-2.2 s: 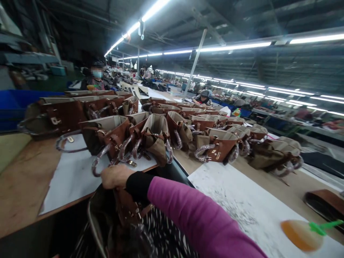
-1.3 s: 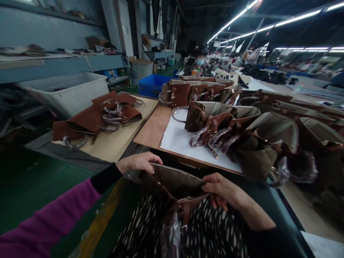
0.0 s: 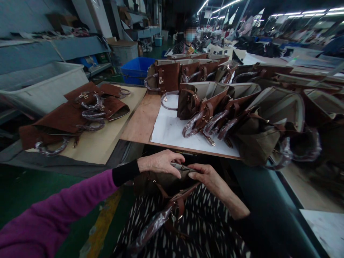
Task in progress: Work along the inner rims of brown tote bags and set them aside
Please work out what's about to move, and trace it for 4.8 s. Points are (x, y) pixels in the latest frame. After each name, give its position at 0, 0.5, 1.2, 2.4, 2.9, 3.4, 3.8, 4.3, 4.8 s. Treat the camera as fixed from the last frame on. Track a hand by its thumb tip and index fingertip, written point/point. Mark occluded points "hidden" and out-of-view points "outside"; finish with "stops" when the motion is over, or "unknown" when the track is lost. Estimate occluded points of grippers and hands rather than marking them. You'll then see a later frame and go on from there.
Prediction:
left hand: (181, 179)/(185, 167) (178, 172)/(181, 165) (182, 174)/(182, 173) (181, 178)/(178, 173) (163, 171)/(162, 173) (163, 172)/(161, 176) (163, 170)/(162, 171) (156, 172)/(156, 170) (152, 170)/(155, 168)
right hand: (189, 176)/(183, 170) (190, 174)/(186, 174) (191, 173)/(185, 172) (185, 173)/(182, 178) (185, 172)/(182, 178) (178, 169)/(178, 176) (174, 168)/(174, 177) (170, 168)/(168, 175) (170, 166)/(168, 173)

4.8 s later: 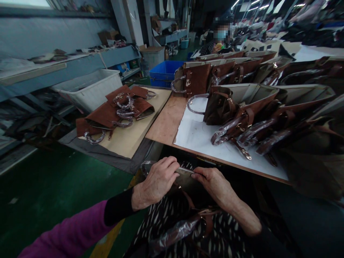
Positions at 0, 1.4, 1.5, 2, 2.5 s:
brown tote bag with olive lining: (191, 201) (188, 199) (187, 199) (187, 200) (182, 200)
left hand: (176, 173)/(179, 172) (179, 172)/(180, 175) (179, 173)/(179, 176) (173, 172)/(174, 173) (171, 174)/(173, 178)
right hand: (195, 173)/(192, 180) (186, 173)/(181, 174) (185, 172)/(180, 175) (185, 171)/(183, 176) (177, 172)/(177, 179)

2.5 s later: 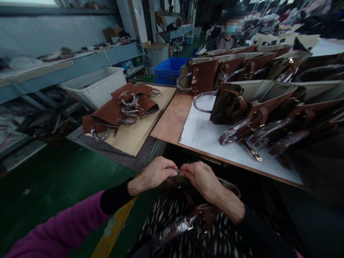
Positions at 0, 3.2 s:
brown tote bag with olive lining: (188, 201) (203, 216)
left hand: (177, 173)/(179, 178) (179, 176)/(186, 180)
right hand: (182, 171)/(183, 178) (237, 252)/(227, 218)

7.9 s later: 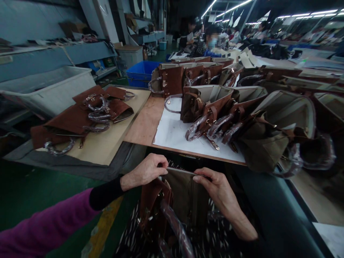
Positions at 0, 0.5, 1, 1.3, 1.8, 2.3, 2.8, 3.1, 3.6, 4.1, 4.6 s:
brown tote bag with olive lining: (176, 203) (176, 203) (175, 204) (170, 202) (157, 202) (168, 210) (171, 211) (172, 213) (174, 214) stops
left hand: (166, 171)/(164, 173) (165, 171)/(166, 174) (165, 172)/(166, 173) (148, 175)/(157, 165) (141, 162)/(150, 164) (153, 170)/(165, 168) (161, 172)/(163, 173) (161, 171)/(163, 172) (159, 171)/(161, 173) (159, 169)/(160, 170) (158, 167)/(160, 170)
right hand: (195, 176)/(192, 177) (188, 174)/(185, 173) (176, 170)/(175, 174) (176, 170)/(175, 173) (165, 171)/(166, 174) (185, 178)/(185, 178) (185, 176)/(185, 178) (184, 177)/(185, 178) (184, 176)/(186, 179) (181, 178)/(181, 172) (176, 170)/(175, 173)

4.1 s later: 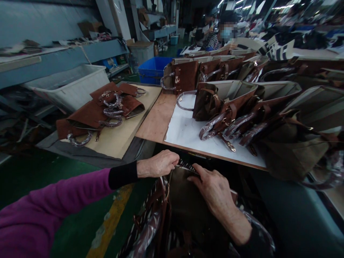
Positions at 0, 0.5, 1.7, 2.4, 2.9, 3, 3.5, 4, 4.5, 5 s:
brown tote bag with olive lining: (187, 214) (186, 213) (180, 208) (179, 209) (180, 206) (182, 205) (181, 200) (177, 185) (178, 187) (182, 203)
left hand: (171, 166)/(172, 168) (170, 165)/(172, 168) (167, 166)/(167, 167) (167, 164)/(167, 167) (161, 154)/(163, 160) (156, 167)/(159, 163) (146, 197)/(157, 165) (150, 163)/(162, 159) (159, 158)/(167, 155) (165, 169)/(175, 165)
right hand: (192, 177)/(193, 172) (187, 170)/(186, 172) (181, 168)/(180, 170) (173, 166)/(172, 166) (170, 165)/(164, 160) (170, 163)/(165, 163) (178, 157)/(175, 160) (188, 159)/(185, 160) (195, 164)/(188, 160) (207, 187)/(197, 183)

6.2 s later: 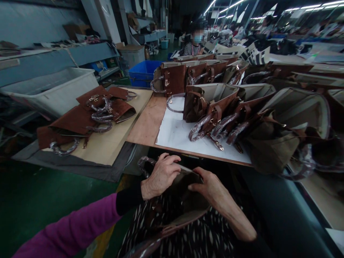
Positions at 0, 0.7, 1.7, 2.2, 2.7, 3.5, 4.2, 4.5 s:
left hand: (178, 171)/(180, 175) (180, 183)/(180, 187) (185, 181)/(187, 185) (184, 185)/(185, 188) (182, 173)/(184, 178) (182, 168)/(182, 172) stops
right hand: (193, 185)/(190, 180) (197, 183)/(191, 180) (198, 182)/(190, 176) (196, 183)/(189, 176) (193, 182)/(190, 177) (195, 176)/(190, 179) (195, 176)/(192, 180) (193, 180)/(189, 176)

